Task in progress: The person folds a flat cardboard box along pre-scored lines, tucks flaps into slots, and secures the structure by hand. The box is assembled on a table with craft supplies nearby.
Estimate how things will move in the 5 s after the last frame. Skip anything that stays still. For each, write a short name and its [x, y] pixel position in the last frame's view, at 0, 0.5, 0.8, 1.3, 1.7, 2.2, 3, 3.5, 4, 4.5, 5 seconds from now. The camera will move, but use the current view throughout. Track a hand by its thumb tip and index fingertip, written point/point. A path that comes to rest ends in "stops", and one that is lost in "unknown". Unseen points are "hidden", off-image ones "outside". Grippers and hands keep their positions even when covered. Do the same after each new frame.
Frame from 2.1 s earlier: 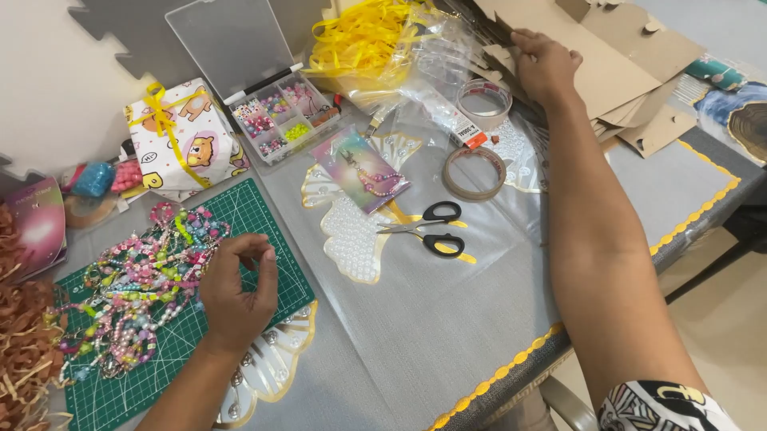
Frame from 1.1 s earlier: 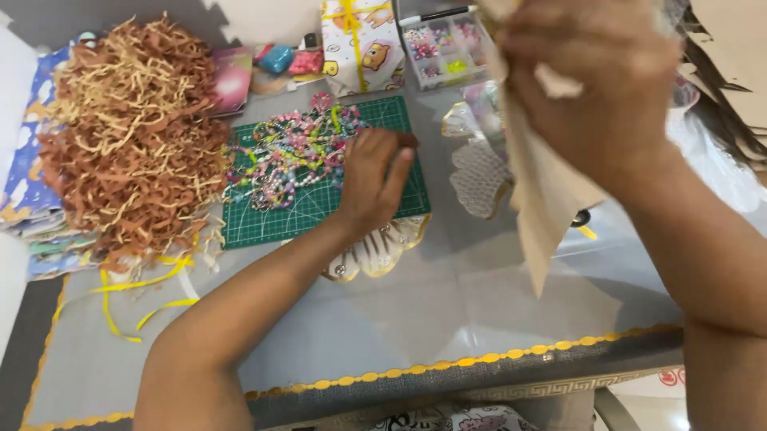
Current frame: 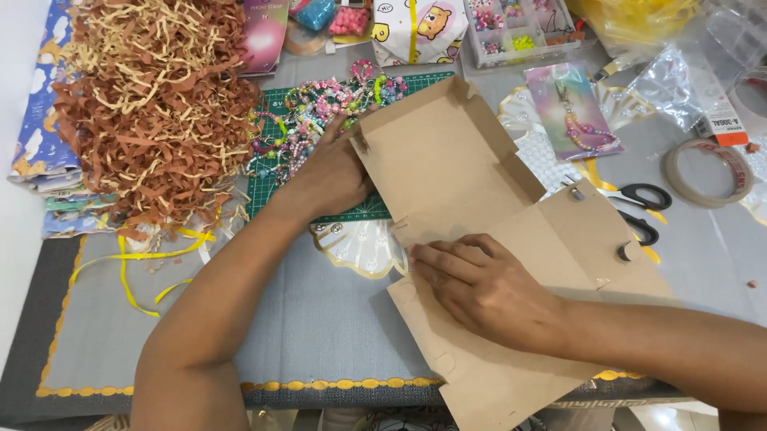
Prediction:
flat brown cardboard box: [491, 239] [470, 219] [466, 227] [456, 213] [458, 212] [469, 216] [462, 192] stops
left hand: [378, 171]/[400, 142] [371, 157]/[377, 116] [412, 226]/[420, 206] [369, 227]/[406, 209] [369, 224]/[390, 200] [417, 354]/[427, 273] [380, 270]/[392, 266] [399, 253]/[398, 225] [437, 332]/[454, 282] [423, 330]/[408, 283] [405, 312]/[386, 288]
right hand: [435, 280]/[415, 263] [422, 244]/[396, 208] [483, 239]/[456, 219] [513, 220]/[492, 199] [516, 224]/[501, 189] [533, 226]/[525, 189] [565, 277]/[566, 257] [554, 259]/[549, 222] [495, 307]/[466, 284] [578, 288]/[526, 288] [623, 279]/[571, 290]

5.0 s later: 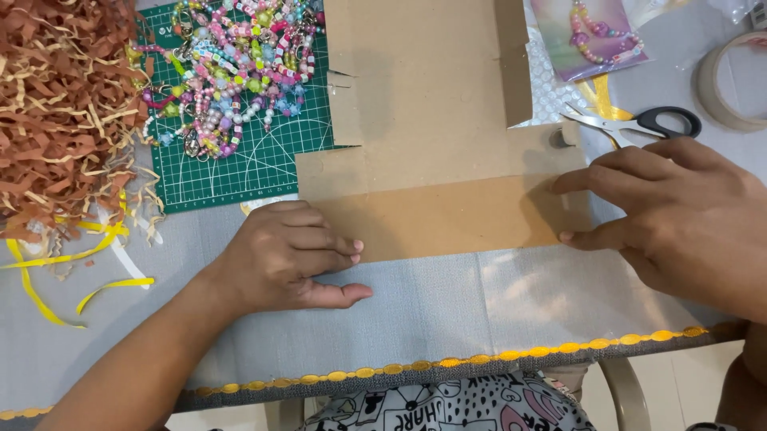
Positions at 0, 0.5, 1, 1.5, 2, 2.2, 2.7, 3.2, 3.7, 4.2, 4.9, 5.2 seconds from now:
flat brown cardboard box: [431, 132] [427, 133] [431, 156] [433, 156] [432, 211] [435, 211] [427, 143] [411, 117] [418, 129] [415, 125] [419, 134] [422, 131]
left hand: [375, 291]/[349, 267] [375, 272]/[347, 197] [285, 200]/[333, 186] [302, 242]/[342, 201] [295, 293]/[356, 267] [319, 310]/[373, 266] [320, 248]/[350, 224] [312, 179]/[296, 135] [327, 184]/[212, 101] [394, 305]/[420, 214] [355, 250]/[359, 218] [418, 192]/[414, 139]
right hand: [631, 222]/[569, 238] [521, 258]/[511, 193] [552, 333]/[519, 280] [600, 223]/[520, 193] [601, 221]/[525, 194] [601, 202]/[505, 182] [564, 202]/[538, 193] [540, 167]/[560, 116] [532, 188]/[616, 41] [466, 259]/[426, 211] [534, 195]/[526, 182] [486, 199]/[461, 166]

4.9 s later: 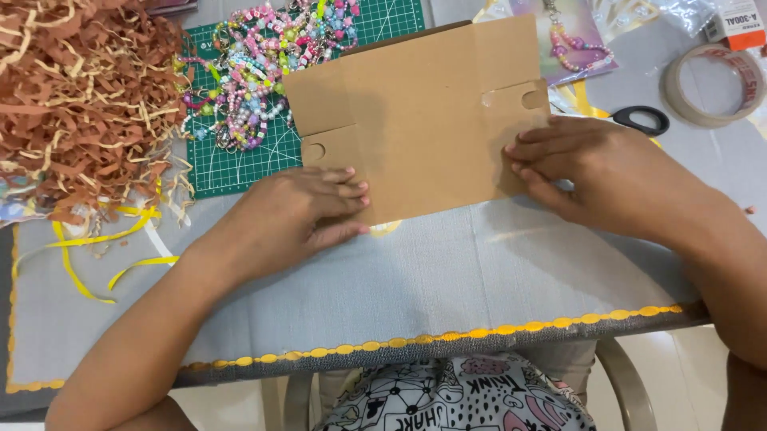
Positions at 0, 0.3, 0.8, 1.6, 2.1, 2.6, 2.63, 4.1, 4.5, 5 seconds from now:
flat brown cardboard box: [419, 126] [422, 125] [424, 125] [436, 121] [438, 123] [425, 123] [426, 124] [425, 127] [415, 120] [418, 120]
left hand: [362, 229]/[366, 203] [419, 181]/[416, 134] [445, 178]/[443, 103] [447, 177]/[445, 104] [444, 177]/[446, 108] [446, 181]/[418, 98] [446, 181]/[412, 97] [420, 169]/[365, 90] [417, 157]/[353, 87] [417, 160]/[362, 85]
right hand: [522, 178]/[515, 170] [480, 184]/[456, 154] [468, 127]/[446, 120] [425, 36]/[397, 41] [503, 22]/[492, 26] [422, 165]/[422, 78] [424, 165]/[425, 77] [461, 176]/[497, 64] [450, 216]/[437, 115] [442, 193]/[451, 95]

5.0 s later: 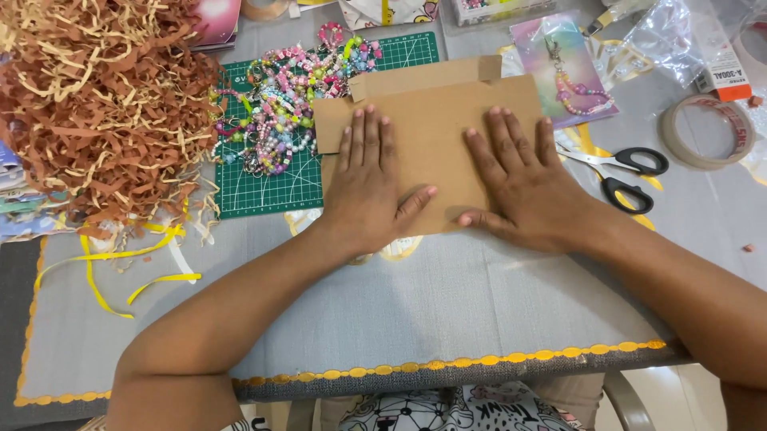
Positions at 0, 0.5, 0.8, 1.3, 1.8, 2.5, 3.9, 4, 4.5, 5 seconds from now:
left hand: [435, 187]/[386, 117] [378, 132]/[348, 78] [368, 124]/[343, 84] [367, 127]/[338, 90] [366, 131]/[331, 98] [358, 123]/[335, 94] [478, 244]/[486, 180] stops
right hand: [459, 218]/[469, 128] [545, 124]/[547, 114] [558, 129]/[576, 119] [557, 201]/[597, 205] [566, 187]/[614, 198] [561, 132]/[602, 156] [497, 124]/[502, 124] [497, 121]/[509, 126] [513, 113]/[520, 116] [495, 117]/[497, 120]

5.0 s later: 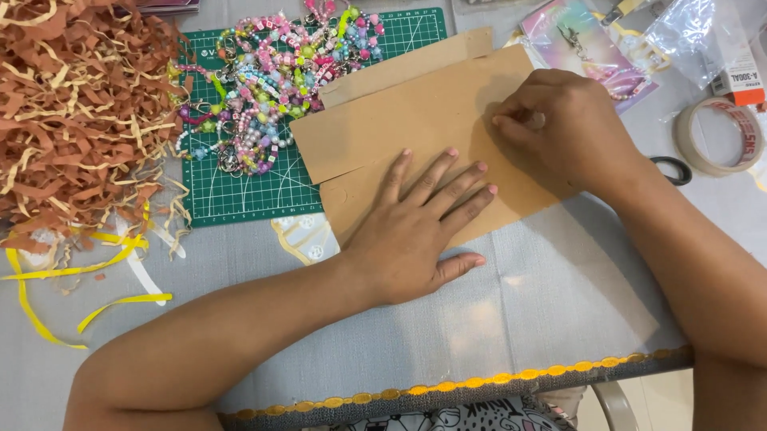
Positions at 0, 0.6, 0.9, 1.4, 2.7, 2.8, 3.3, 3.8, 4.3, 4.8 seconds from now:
left hand: [484, 259]/[494, 187] [484, 260]/[493, 187] [484, 260]/[493, 187] [483, 259]/[491, 188] [422, 165]/[433, 178] [422, 167]/[433, 178] [438, 182]/[450, 176] [440, 184]/[446, 186] [453, 213]/[469, 198] [435, 183]/[443, 176]
right hand: [503, 118]/[504, 121] [513, 103]/[516, 108] [516, 100]/[516, 104] [554, 70]/[548, 77] [449, 193]/[435, 170] [436, 206]/[438, 174] [453, 174]/[464, 174] [441, 204]/[458, 183] [470, 205]/[467, 194] [445, 197]/[444, 172]

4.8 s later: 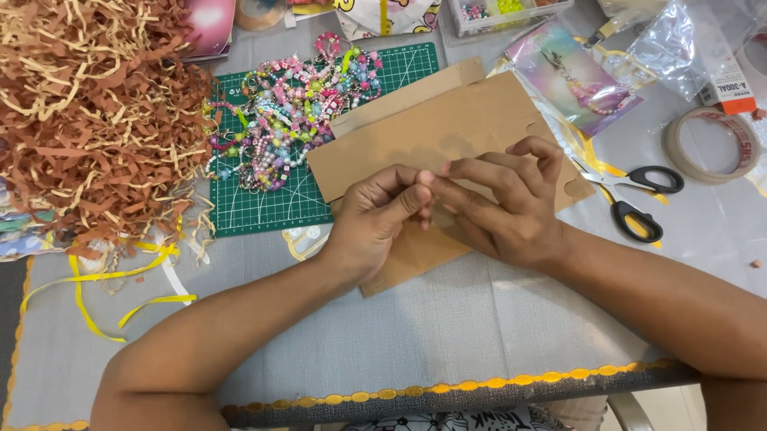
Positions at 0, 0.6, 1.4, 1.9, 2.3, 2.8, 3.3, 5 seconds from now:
flat brown cardboard box: [443, 162] [443, 162] [443, 162] [455, 170] [453, 171] [444, 204] [516, 255] hidden
left hand: [426, 193]/[434, 186] [424, 176]/[432, 161] [192, 219]/[228, 202] [360, 156]/[331, 133] [390, 179]/[359, 122] [360, 218]/[337, 214] [358, 163]/[338, 93] [424, 319]/[431, 295]
right hand: [432, 204]/[429, 181] [491, 162]/[468, 134] [491, 128]/[479, 121] [508, 103]/[536, 82] [500, 114]/[518, 69] [535, 133]/[545, 67] [643, 171]/[682, 188] unknown

